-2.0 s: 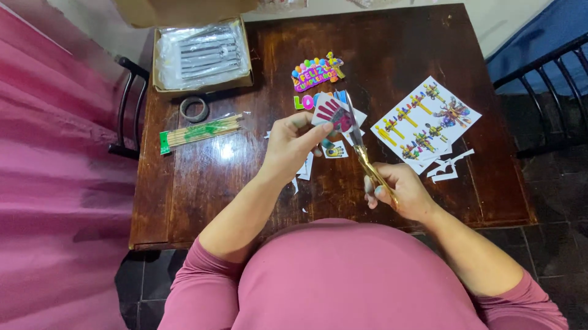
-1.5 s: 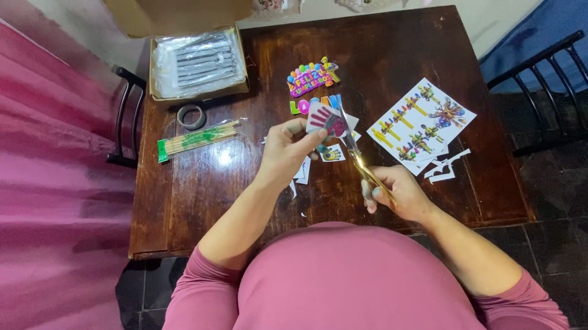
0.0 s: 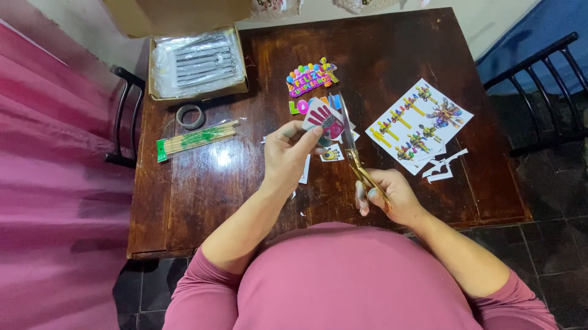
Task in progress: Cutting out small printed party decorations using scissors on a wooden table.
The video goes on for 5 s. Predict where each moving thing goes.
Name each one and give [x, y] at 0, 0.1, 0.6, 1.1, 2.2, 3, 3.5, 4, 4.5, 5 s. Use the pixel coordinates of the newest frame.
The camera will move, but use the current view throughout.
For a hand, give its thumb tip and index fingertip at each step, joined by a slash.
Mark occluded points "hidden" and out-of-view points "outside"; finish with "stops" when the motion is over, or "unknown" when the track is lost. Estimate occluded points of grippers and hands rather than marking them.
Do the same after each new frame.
magenta hand-shaped paper cutout: [326, 124] [329, 126] [328, 126] [325, 127] [333, 134] [336, 150] [334, 153] [326, 142] [330, 130] [335, 133]
left hand: [317, 129]/[320, 130] [321, 133]/[324, 133] [317, 130]/[318, 131] [316, 130]/[315, 133] [322, 136]/[322, 139] [333, 153]/[335, 153] [331, 156]/[334, 155] [317, 143]/[318, 143] [317, 138]/[318, 139] [319, 133]/[317, 135]
right hand: [372, 193]/[363, 200] [377, 192]/[364, 200] [373, 194]/[368, 196] [364, 191]/[364, 198] [358, 187]/[358, 192] [379, 195]/[367, 197] [382, 199]/[368, 197] [380, 203]/[374, 202] [378, 202]/[371, 203] [375, 208]/[373, 210]

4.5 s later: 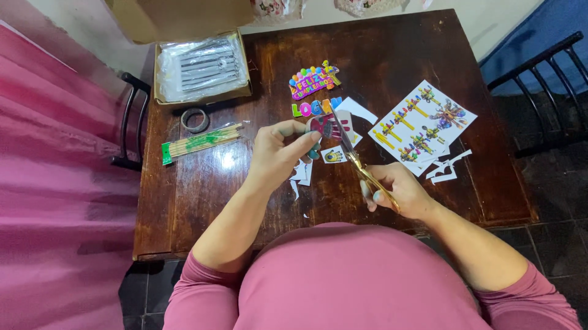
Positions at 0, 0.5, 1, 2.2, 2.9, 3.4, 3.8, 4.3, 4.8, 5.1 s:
gold-handled scissors: [352, 157] [348, 164] [344, 164] [347, 164] [355, 167] [352, 170] [349, 167] [354, 159] [353, 152] [350, 158]
magenta hand-shaped paper cutout: [329, 127] [333, 130] [331, 129] [324, 148] [336, 150] [336, 150] [334, 150] [338, 149] [330, 137] [322, 133]
left hand: [316, 135]/[317, 137] [318, 131]/[316, 132] [315, 130]/[313, 132] [326, 165]/[327, 163] [330, 153]/[331, 154] [329, 154]/[331, 156] [326, 151]/[326, 154] [334, 158]/[333, 163] [320, 139]/[322, 143] [310, 127]/[310, 132]
right hand: [376, 197]/[371, 199] [374, 203]/[372, 206] [369, 204]/[367, 205] [382, 200]/[367, 205] [389, 196]/[368, 205] [377, 201]/[363, 211] [360, 201]/[361, 205] [366, 198]/[358, 197] [362, 194]/[362, 196] [363, 201]/[364, 200]

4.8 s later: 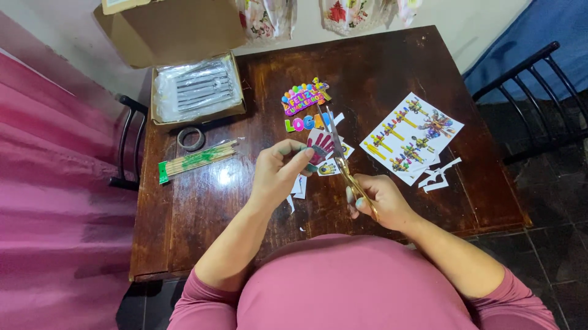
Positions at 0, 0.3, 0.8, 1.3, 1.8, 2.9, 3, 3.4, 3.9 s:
gold-handled scissors: [342, 162] [339, 168] [339, 168] [337, 175] [334, 175] [331, 174] [332, 175] [335, 174] [342, 178]
magenta hand-shaped paper cutout: [319, 148] [311, 145] [310, 139] [312, 137] [312, 137] [315, 156] [313, 162] [320, 161] [328, 159]
left hand: [309, 151]/[312, 154] [299, 140]/[299, 145] [301, 147]/[301, 150] [298, 140]/[298, 141] [297, 138]/[298, 139] [313, 170]/[311, 169] [317, 175]/[316, 174] [313, 163]/[313, 162] [320, 164]/[320, 167]
right hand: [353, 202]/[353, 205] [353, 210]/[356, 208] [358, 210]/[356, 210] [361, 214]/[359, 214] [357, 212]/[361, 217] [362, 210]/[351, 218] [362, 210]/[350, 218] [367, 206]/[353, 220] [361, 212]/[347, 215]

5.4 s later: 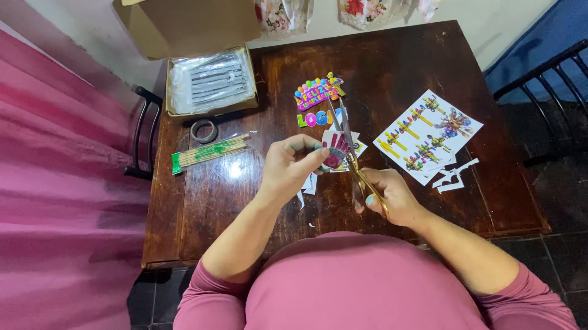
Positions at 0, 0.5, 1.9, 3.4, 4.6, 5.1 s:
gold-handled scissors: [354, 162] [346, 157] [336, 162] [333, 170] stops
magenta hand-shaped paper cutout: [336, 152] [333, 147] [297, 129] [307, 147] [317, 155] [320, 150]
left hand: [325, 151]/[325, 152] [323, 149]/[324, 150] [289, 131]/[289, 133] [299, 142]/[300, 143] [306, 155]/[307, 154] [315, 158]/[317, 161]
right hand: [369, 199]/[361, 201] [360, 190]/[349, 188] [363, 205]/[359, 199] [358, 206]/[357, 208] [367, 202]/[347, 207] [354, 205]/[343, 210]

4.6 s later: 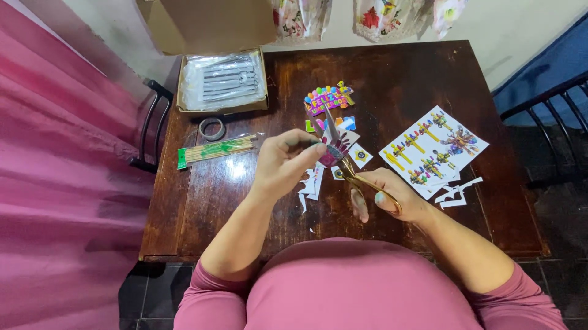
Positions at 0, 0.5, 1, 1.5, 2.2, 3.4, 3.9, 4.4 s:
gold-handled scissors: [345, 167] [345, 165] [343, 166] [341, 153] [345, 155] [345, 157] [343, 163] [339, 164]
magenta hand-shaped paper cutout: [332, 149] [335, 145] [333, 146] [322, 133] [332, 135] [320, 145] [306, 139] [305, 132]
left hand: [321, 148]/[321, 148] [329, 152]/[330, 156] [326, 153]/[327, 155] [312, 143]/[311, 144] [328, 152]/[329, 149] [311, 152]/[311, 152] [296, 134]/[296, 135] [295, 131]/[296, 130]
right hand: [380, 195]/[357, 203] [367, 199]/[353, 206] [361, 202]/[355, 205] [360, 194]/[359, 189] [363, 195]/[360, 195] [365, 196]/[356, 192] [366, 200]/[360, 198] [363, 203]/[361, 203]

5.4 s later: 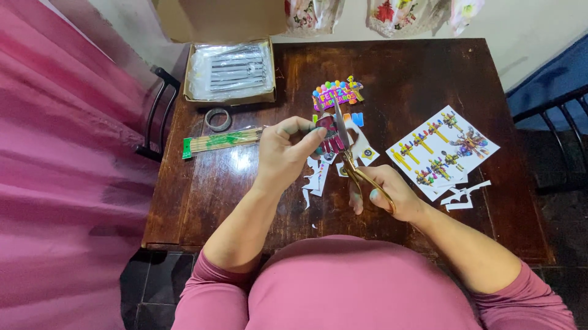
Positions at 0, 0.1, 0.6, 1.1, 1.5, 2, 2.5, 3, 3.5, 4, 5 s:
magenta hand-shaped paper cutout: [330, 135] [329, 134] [328, 135] [331, 141] [332, 145] [340, 138] [338, 139] [343, 137] [348, 148] [347, 150] [321, 149]
left hand: [323, 131]/[321, 135] [323, 130]/[321, 134] [321, 134]/[320, 137] [323, 140]/[323, 143] [327, 150]/[326, 150] [334, 146]/[335, 147] [336, 144]/[331, 150] [333, 142]/[333, 144] [333, 148]/[332, 149] [333, 149]/[332, 152] [313, 134]/[311, 136]
right hand: [376, 194]/[358, 201] [374, 193]/[359, 201] [368, 193]/[359, 200] [376, 191]/[360, 197] [374, 192]/[363, 198] [374, 193]/[351, 200] [362, 197]/[352, 205] [364, 193]/[360, 198] [380, 196]/[361, 192] [378, 198]/[359, 192] [373, 198]/[369, 202]

